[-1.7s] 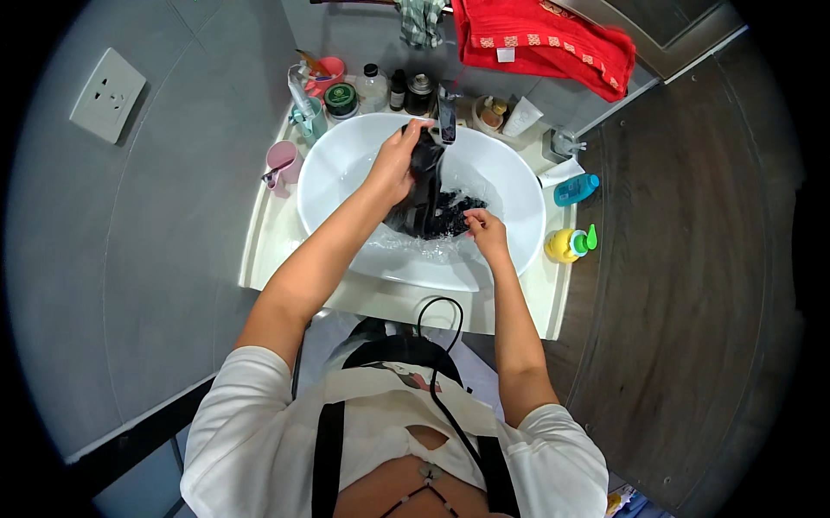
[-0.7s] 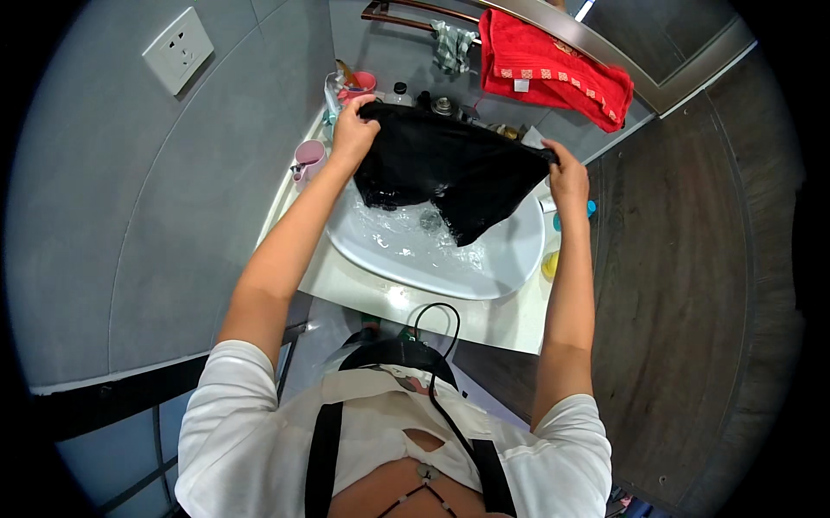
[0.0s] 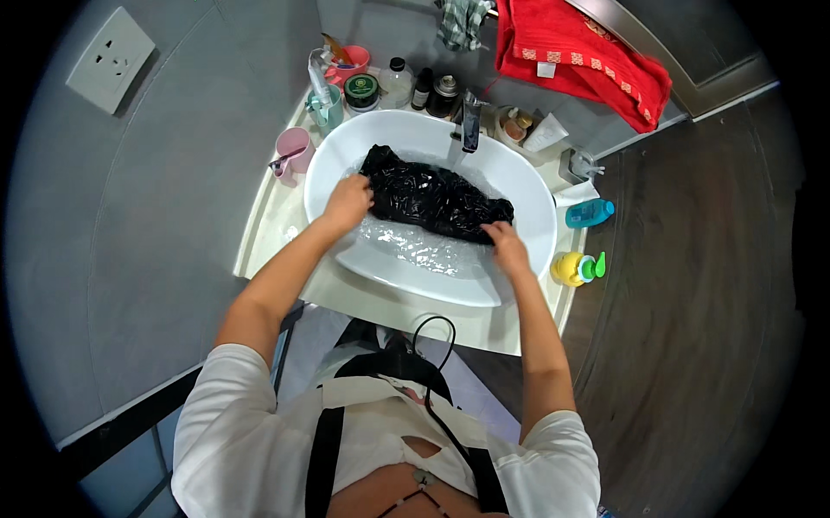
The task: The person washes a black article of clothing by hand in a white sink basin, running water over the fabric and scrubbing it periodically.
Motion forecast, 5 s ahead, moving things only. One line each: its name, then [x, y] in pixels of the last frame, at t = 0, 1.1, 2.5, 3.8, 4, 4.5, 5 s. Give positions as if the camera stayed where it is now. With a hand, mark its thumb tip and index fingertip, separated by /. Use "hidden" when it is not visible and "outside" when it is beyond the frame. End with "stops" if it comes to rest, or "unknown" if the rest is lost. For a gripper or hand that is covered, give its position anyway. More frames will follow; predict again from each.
black shorts: [434, 197] [450, 184] [431, 212] [433, 213] [419, 194] [445, 197] [448, 213]
left hand: [370, 201]/[368, 198] [430, 159]/[424, 158] [404, 227]/[414, 197] [397, 181]/[410, 189] [374, 184]/[384, 187] [408, 201]/[415, 213] [419, 190]/[425, 188]
right hand: [500, 243]/[486, 227] [472, 178]/[461, 175] [441, 236]/[447, 208] [460, 203]/[468, 210] [442, 224]/[452, 204] [448, 218]/[461, 207] [477, 216]/[484, 206]

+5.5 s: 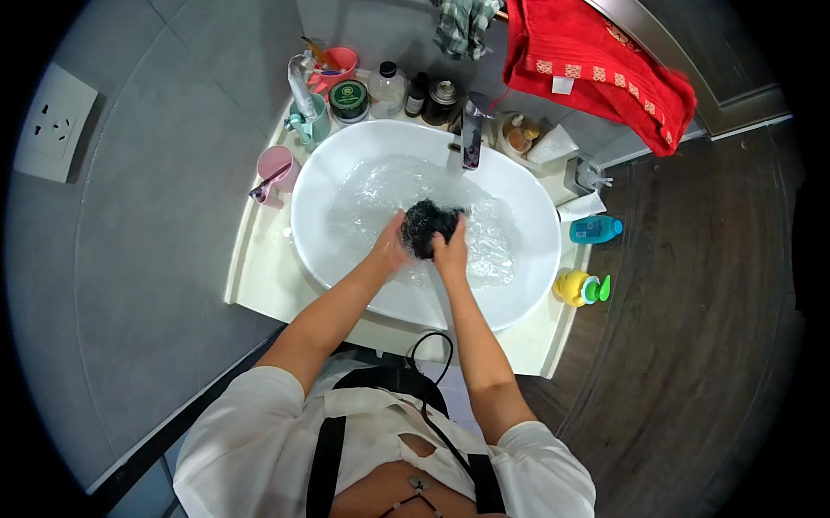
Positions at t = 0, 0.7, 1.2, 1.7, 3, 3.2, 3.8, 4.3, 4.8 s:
black shorts: [427, 227] [435, 242] [423, 222] [426, 221] [437, 240] [417, 229] [441, 235] [432, 232] [437, 229]
left hand: [395, 208]/[417, 214] [430, 224]/[435, 225] [383, 208]/[383, 203] [404, 199]/[417, 197] [381, 188]/[393, 202] [388, 202]/[380, 204] [396, 205]/[394, 185] [405, 218]/[398, 197] [401, 203]/[398, 198]
right hand: [435, 237]/[455, 217] [455, 213]/[453, 214] [443, 258]/[445, 235] [434, 240]/[436, 219] [463, 225]/[471, 217] [433, 244]/[442, 235] [473, 221]/[467, 218] [449, 248]/[461, 217] [474, 250]/[481, 214]

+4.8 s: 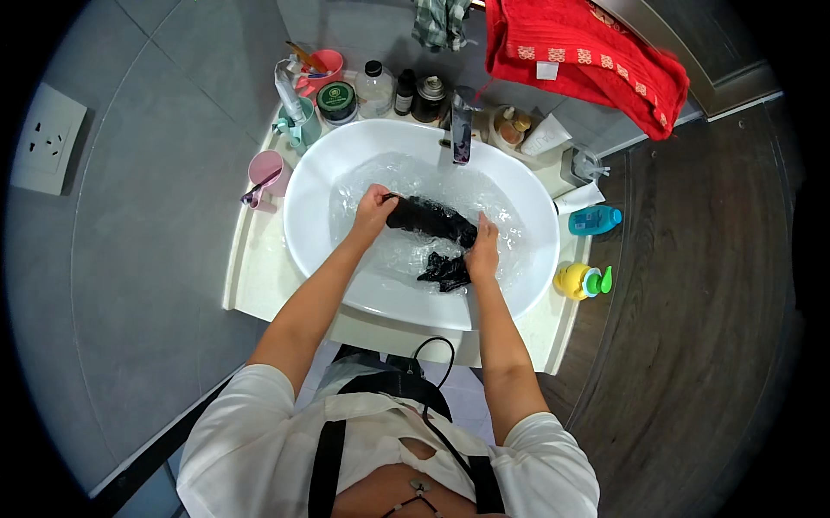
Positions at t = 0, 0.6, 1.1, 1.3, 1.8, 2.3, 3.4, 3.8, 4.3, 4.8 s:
black shorts: [434, 227] [418, 225] [434, 255] [432, 229] [416, 218] [422, 228] [442, 221] [414, 242] [412, 232] [401, 220]
left hand: [397, 202]/[393, 197] [396, 194]/[419, 197] [423, 211]/[424, 220] [381, 194]/[388, 198] [392, 195]/[412, 198] [389, 186]/[398, 193] [418, 220]/[421, 219] [396, 203]/[411, 207] [371, 205]/[376, 204] [381, 217]/[373, 206]
right hand: [473, 247]/[478, 210] [407, 249]/[410, 231] [447, 213]/[448, 221] [467, 223]/[469, 218] [418, 231]/[427, 209] [442, 222]/[448, 203] [461, 226]/[467, 219] [422, 231]/[423, 214] [477, 154]/[480, 122] [419, 263]/[411, 237]

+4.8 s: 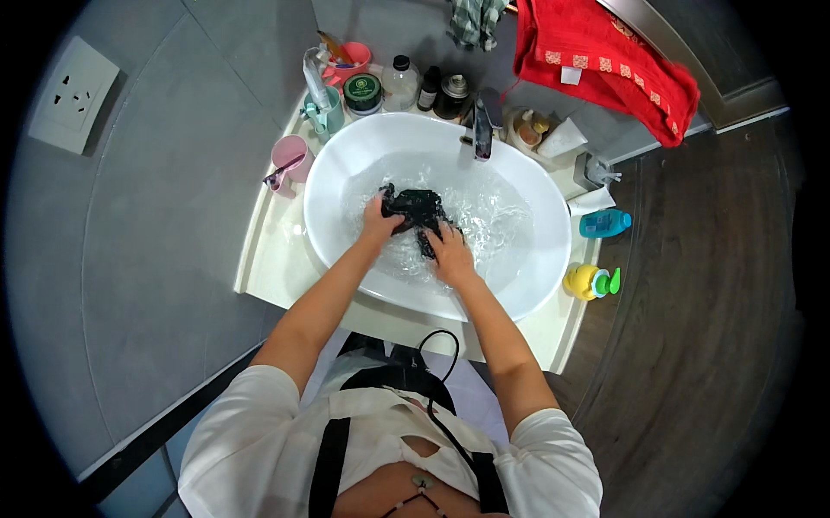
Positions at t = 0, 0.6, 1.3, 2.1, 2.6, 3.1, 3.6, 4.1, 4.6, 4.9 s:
black shorts: [419, 215] [466, 213] [456, 206] [461, 217] [445, 223] [435, 221] [441, 232] [430, 239] [455, 237] [489, 202]
left hand: [399, 211]/[392, 199] [401, 193]/[420, 197] [449, 199]/[467, 200] [375, 179]/[372, 175] [371, 163]/[369, 158] [405, 246]/[405, 227] [397, 215]/[400, 211] [370, 224]/[372, 221] [373, 189]/[373, 183] [378, 120]/[378, 108]
right hand: [435, 258]/[429, 231] [503, 199]/[486, 181] [444, 214]/[451, 205] [535, 241]/[529, 232] [543, 227]/[534, 231] [484, 262]/[491, 245] [514, 219]/[512, 216] [486, 251]/[488, 234] [557, 233]/[556, 224] [610, 198]/[613, 185]

